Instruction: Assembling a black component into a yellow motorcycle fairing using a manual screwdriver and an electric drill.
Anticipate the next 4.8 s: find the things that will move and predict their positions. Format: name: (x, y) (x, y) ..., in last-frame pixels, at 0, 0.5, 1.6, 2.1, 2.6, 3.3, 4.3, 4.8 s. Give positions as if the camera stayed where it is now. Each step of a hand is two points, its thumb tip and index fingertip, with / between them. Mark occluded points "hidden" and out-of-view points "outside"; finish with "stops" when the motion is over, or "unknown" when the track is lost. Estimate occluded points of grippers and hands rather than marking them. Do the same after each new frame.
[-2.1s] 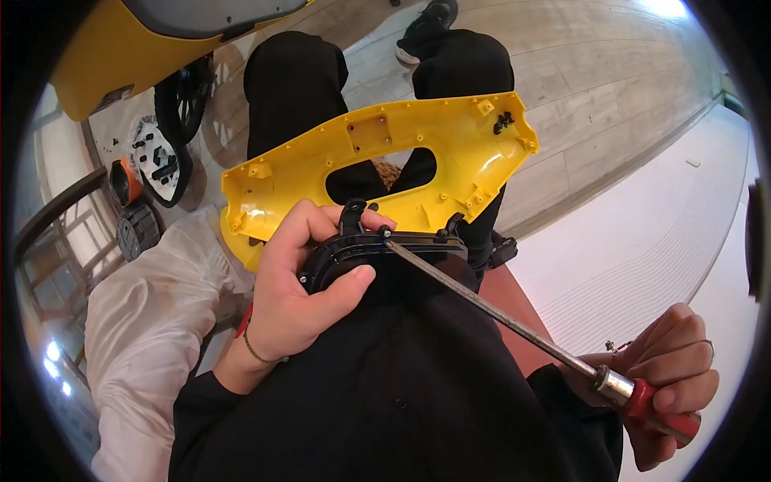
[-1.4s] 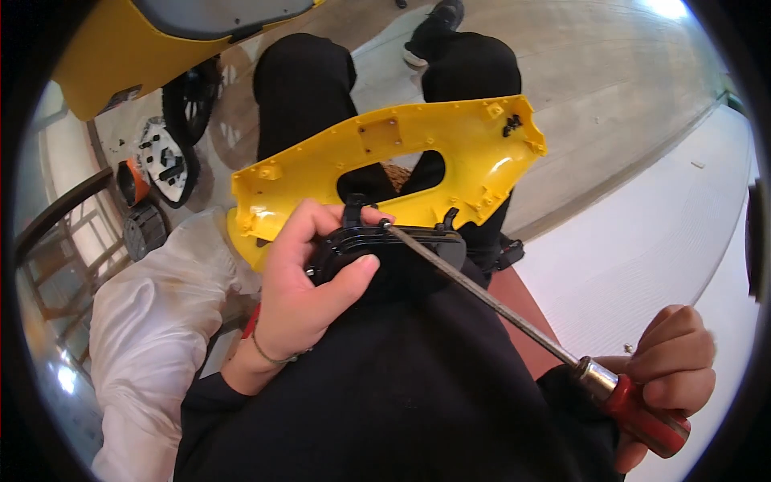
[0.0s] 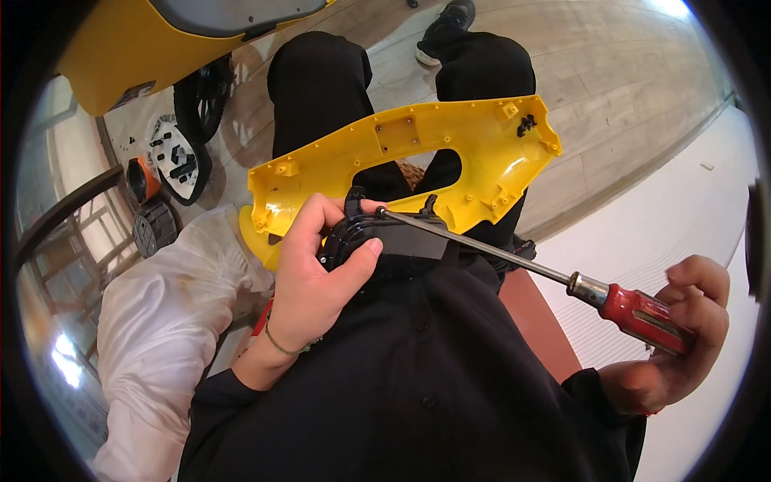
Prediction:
red-handled screwdriver: (589, 289) (576, 303) (570, 296) (574, 292) (582, 288) (576, 293) (671, 318) (571, 166)
black oval display component: (385, 242) (382, 244) (380, 250) (379, 252) (385, 255) (382, 252) (391, 246) (401, 258)
left hand: (378, 245)/(348, 235) (374, 247)/(345, 237) (370, 250)/(345, 239) (370, 252)/(343, 241) (376, 257)/(349, 246) (374, 253)/(345, 244) (366, 256)/(337, 236) (360, 263)/(333, 241)
right hand: (623, 364)/(682, 305) (597, 368)/(663, 342) (607, 355)/(656, 336) (604, 364)/(661, 335) (623, 350)/(669, 289) (631, 366)/(693, 292) unknown

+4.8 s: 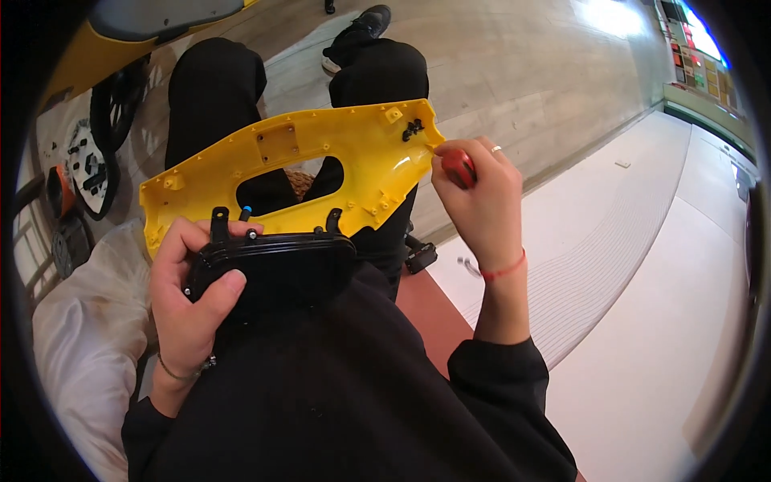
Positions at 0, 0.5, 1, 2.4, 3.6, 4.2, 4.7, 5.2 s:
red-handled screwdriver: (459, 167) (429, 137) (422, 138) (478, 174) (405, 254) (411, 254) (411, 271) (422, 295)
black oval display component: (275, 270) (264, 274) (263, 273) (277, 274) (274, 290) (273, 297) (276, 314) (278, 329)
small metal screw: hidden hidden hidden (428, 176) (344, 260) (346, 261) (353, 286) (361, 310)
left hand: (235, 277)/(210, 255) (237, 285)/(207, 263) (229, 279)/(204, 261) (235, 281)/(207, 257) (271, 322)/(233, 285) (268, 332)/(227, 291) (263, 355)/(223, 305) (269, 371)/(227, 317)
right hand: (442, 164)/(447, 151) (424, 142)/(426, 137) (423, 142)/(425, 129) (441, 177)/(445, 168) (358, 268)/(361, 250) (358, 272)/(361, 255) (363, 298)/(358, 271) (374, 326)/(360, 303)

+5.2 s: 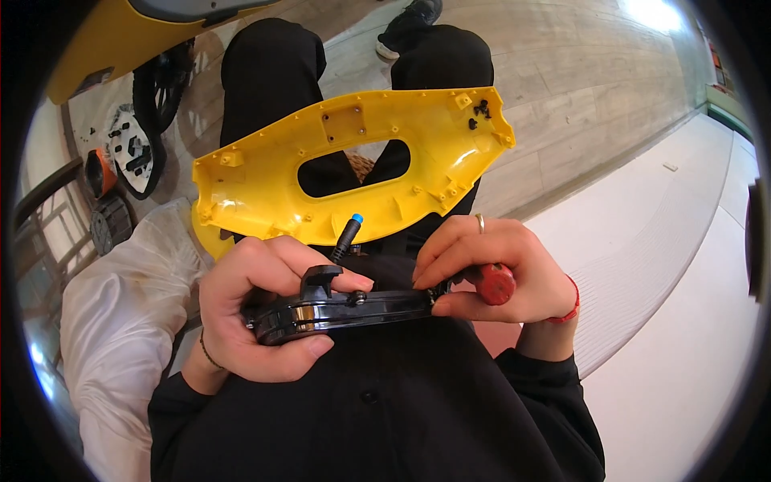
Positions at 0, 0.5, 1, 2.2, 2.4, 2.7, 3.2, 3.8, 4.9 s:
red-handled screwdriver: (493, 282) (497, 279) (496, 277) (513, 279) (502, 284) (561, 257) (694, 307) (607, 352) (562, 336)
black oval display component: (346, 310) (351, 309) (358, 321) (359, 282) (373, 282) (387, 273) (368, 240) (370, 241) (355, 242)
small metal screw: (430, 294) (433, 291) (432, 285) (403, 260) (392, 263) (370, 255) (343, 211) (352, 218) (348, 222)
left hand: (331, 353)/(293, 295) (331, 347)/(297, 297) (340, 352)/(313, 325) (283, 308)/(280, 177) (365, 309)/(370, 248) (373, 311)/(365, 265) (359, 256)/(342, 226) (366, 263)/(347, 232) (361, 264)/(338, 226)
right hand: (440, 312)/(430, 287) (444, 308)/(436, 284) (443, 299)/(439, 278) (459, 307)/(450, 256) (454, 310)/(444, 260) (491, 271)/(500, 232) (715, 390)/(723, 326) (623, 439)/(634, 362) (577, 401)/(656, 393)

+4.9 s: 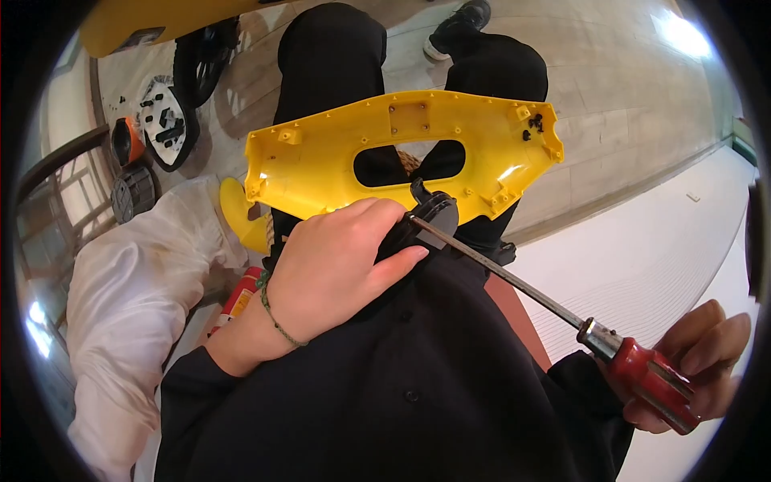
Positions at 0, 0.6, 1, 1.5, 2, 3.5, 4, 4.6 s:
red-handled screwdriver: (600, 340) (604, 318) (601, 306) (594, 303) (601, 297) (585, 288) (585, 292) (579, 280)
black oval display component: (413, 236) (408, 228) (408, 225) (404, 218) (407, 216) (403, 220) (405, 214) (398, 210)
small metal screw: (408, 216) (400, 209) (400, 204) (392, 197) (393, 195) (388, 198) (393, 196) (382, 192)
left hand: (417, 258)/(397, 219) (406, 250)/(387, 219) (405, 241)/(383, 210) (400, 235)/(379, 204) (402, 233)/(382, 203) (400, 234)/(382, 206) (402, 228)/(381, 202) (394, 227)/(371, 204)
right hand: (605, 401)/(675, 392) (630, 420)/(685, 331) (645, 395)/(693, 357) (663, 406)/(689, 314) (661, 410)/(696, 310) (620, 355)/(662, 339) (635, 360)/(673, 327) (644, 373)/(679, 292)

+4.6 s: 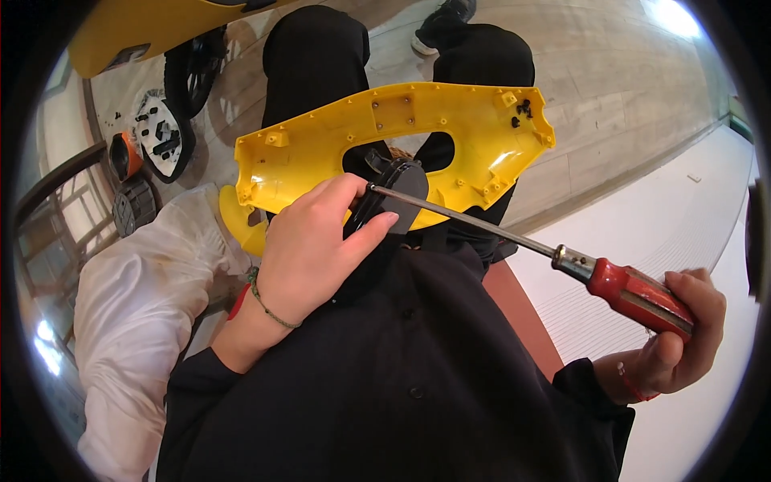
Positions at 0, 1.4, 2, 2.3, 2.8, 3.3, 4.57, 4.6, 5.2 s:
red-handled screwdriver: (575, 264) (584, 262) (580, 258) (568, 255) (568, 261) (554, 255) (560, 258) (558, 264) (615, 182)
right hand: (649, 360)/(683, 271) (637, 367)/(687, 309) (642, 311)/(673, 286) (623, 331)/(666, 272) (616, 362)/(672, 303) (618, 356)/(657, 275) (607, 372)/(656, 273) (599, 378)/(651, 275) (579, 174)/(589, 154)

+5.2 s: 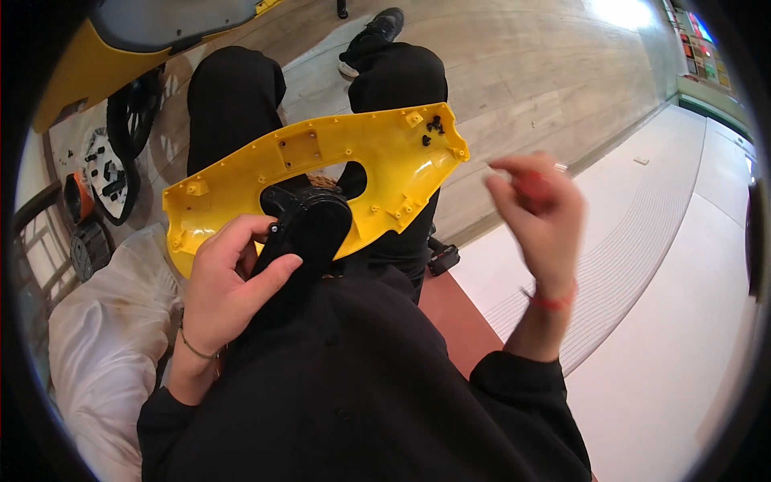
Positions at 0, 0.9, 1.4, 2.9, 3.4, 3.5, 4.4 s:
red-handled screwdriver: (534, 189) (459, 158) (454, 144) (461, 227) (455, 239) (456, 240) (451, 236)
black oval display component: (304, 243) (297, 246) (299, 247) (324, 269) (327, 274) (326, 276) (321, 285)
small metal screw: (273, 228) (272, 237) (271, 235) (285, 248) (289, 260) (292, 266) hidden
small metal screw: hidden hidden hidden (397, 211) (379, 228) (377, 237) (387, 258)
left hand: (291, 263)/(273, 232) (287, 272)/(270, 241) (289, 271)/(271, 239) (303, 289)/(297, 251) (305, 300)/(298, 258) (307, 306)/(298, 261) (315, 322)/(299, 280)
right hand: (493, 187)/(502, 165) (452, 166)/(454, 143) (447, 147)/(452, 135) (408, 224)/(411, 205) (391, 242)/(394, 226) (388, 250)/(393, 229) (394, 280)/(403, 255)

